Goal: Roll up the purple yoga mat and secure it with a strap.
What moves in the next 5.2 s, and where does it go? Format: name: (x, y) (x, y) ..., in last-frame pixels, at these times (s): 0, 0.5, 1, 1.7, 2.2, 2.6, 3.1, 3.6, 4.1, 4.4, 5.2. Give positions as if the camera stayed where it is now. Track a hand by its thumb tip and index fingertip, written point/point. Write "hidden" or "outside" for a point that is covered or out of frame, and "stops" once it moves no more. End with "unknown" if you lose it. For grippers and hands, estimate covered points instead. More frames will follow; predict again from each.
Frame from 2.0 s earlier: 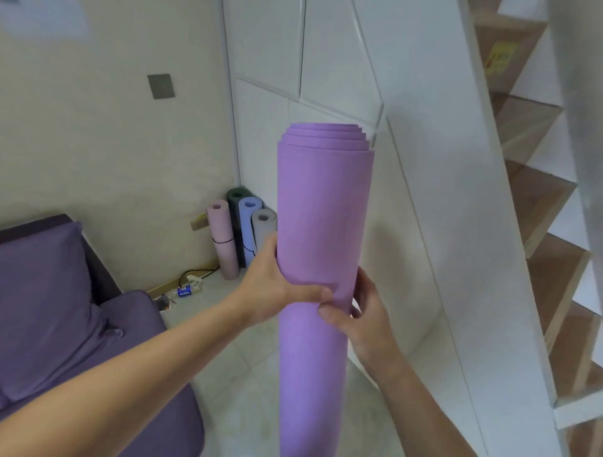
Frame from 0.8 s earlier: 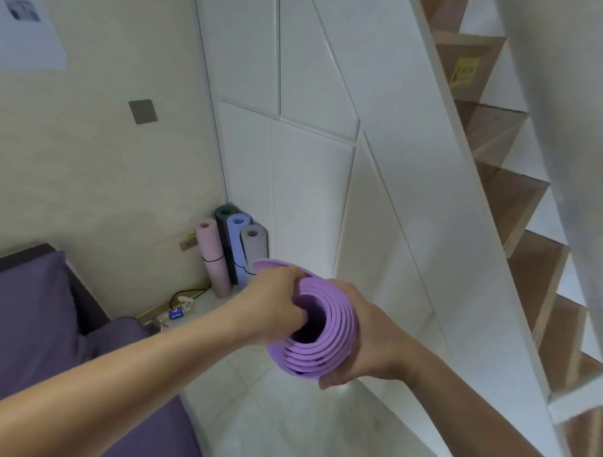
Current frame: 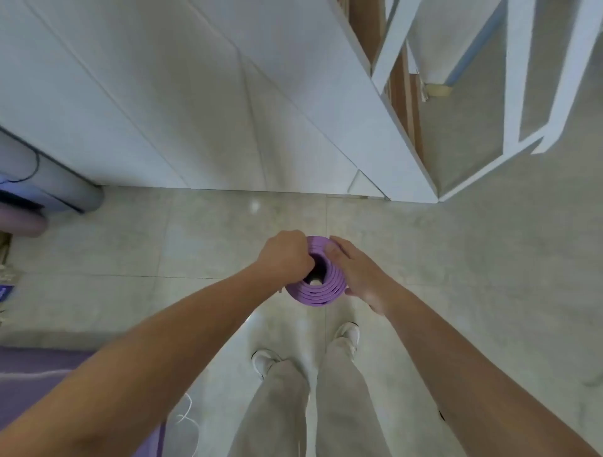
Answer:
purple yoga mat: (317, 273) (435, 314) (457, 315) (476, 336) (483, 342) (472, 342) (476, 338) (497, 353) (519, 369) (517, 371) (526, 384)
left hand: (304, 256)/(302, 255) (427, 299)/(426, 302) (472, 311)/(456, 296) (468, 341)/(486, 333) (481, 337)/(491, 327) (482, 343)/(498, 334) (479, 337)/(493, 330) (513, 350)/(525, 349) (491, 371)/(498, 356) (495, 362)/(497, 355) (515, 423)/(521, 356)
right hand: (320, 247)/(326, 239) (456, 280)/(444, 293) (486, 283)/(480, 296) (483, 328)/(497, 313) (503, 323)/(509, 306) (493, 321)/(500, 314) (466, 336)/(490, 322) (478, 358)/(526, 341) (531, 367)/(572, 370) (542, 375)/(566, 368) (528, 384)/(570, 379)

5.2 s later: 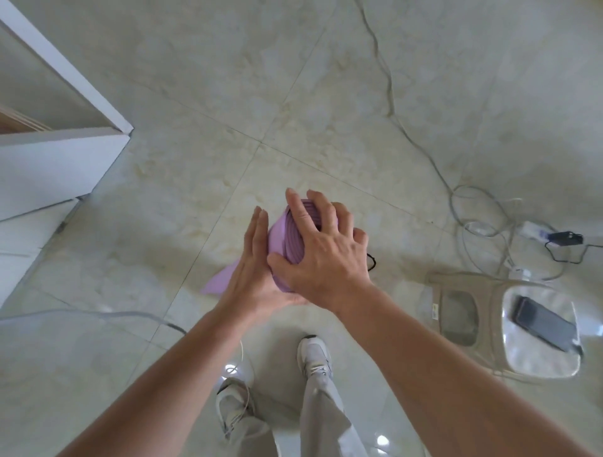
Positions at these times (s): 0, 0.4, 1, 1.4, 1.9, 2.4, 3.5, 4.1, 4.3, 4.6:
purple yoga mat: (281, 247) (302, 242) (263, 248) (258, 238) (252, 162) (242, 186) (261, 189) (269, 180) (289, 180) (307, 200)
black elastic strap: (371, 262) (371, 262) (371, 262) (359, 260) (295, 148) (277, 174) (302, 195) (294, 187) (314, 189) (304, 191)
left hand: (321, 297)/(261, 214) (320, 280)/(299, 222) (315, 253)/(307, 220) (313, 243)/(304, 211) (271, 188)/(239, 146) (249, 218)/(223, 179) (305, 229)/(218, 188) (273, 226)/(220, 177) (276, 216)/(238, 168) (267, 222)/(277, 186)
right hand: (270, 253)/(291, 187) (283, 256)/(312, 191) (358, 276)/(354, 267) (348, 265)/(349, 267) (293, 147)/(294, 151) (266, 199)/(272, 200) (306, 202)/(286, 186) (309, 180)/(297, 158) (344, 175)/(332, 153) (347, 162)/(337, 164)

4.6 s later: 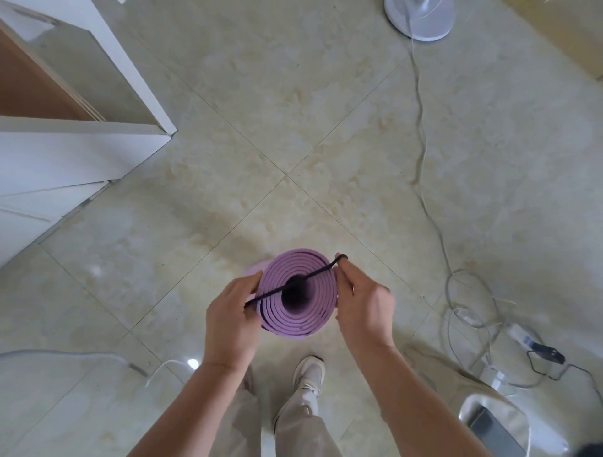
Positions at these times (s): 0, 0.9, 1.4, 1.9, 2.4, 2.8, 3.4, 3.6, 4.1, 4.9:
purple yoga mat: (296, 293) (297, 287) (295, 263) (311, 261) (319, 248) (316, 254) (318, 250) (317, 247) (311, 254) (307, 248)
black elastic strap: (297, 281) (254, 267) (263, 265) (278, 274) (303, 255) (304, 258) (298, 259) (297, 258) (292, 265) (284, 267)
left hand: (256, 300)/(274, 274) (250, 267)/(256, 265) (277, 228)/(271, 234) (278, 235)/(278, 239) (284, 232)/(290, 236) (284, 233)/(291, 232) (285, 231)/(281, 230) (284, 230)/(280, 231) (282, 259)/(304, 245) (272, 268)/(301, 246)
right hand: (341, 268)/(332, 267) (332, 263)/(328, 285) (330, 293)/(313, 290) (313, 290)/(310, 286) (318, 277)/(320, 269) (315, 280)/(313, 279) (306, 282)/(303, 281) (303, 279)/(303, 280) (282, 267)/(302, 266) (274, 275)/(295, 264)

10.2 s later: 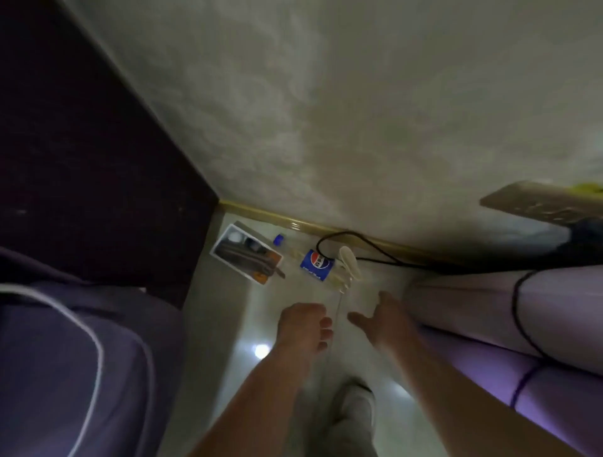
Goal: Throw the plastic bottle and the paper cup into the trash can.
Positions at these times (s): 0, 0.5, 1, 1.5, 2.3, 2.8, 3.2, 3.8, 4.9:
plastic Pepsi bottle: (317, 264) (310, 263) (334, 336) hidden hidden hidden hidden hidden outside
white paper cup with green leaf print: (349, 262) (339, 262) (388, 318) hidden hidden hidden hidden hidden outside
left hand: (323, 311)/(329, 315) (324, 255)/(305, 268) (351, 328)/(335, 337) unknown
right hand: (344, 316)/(377, 296) (325, 272)/(341, 256) (385, 329)/(393, 324) unknown

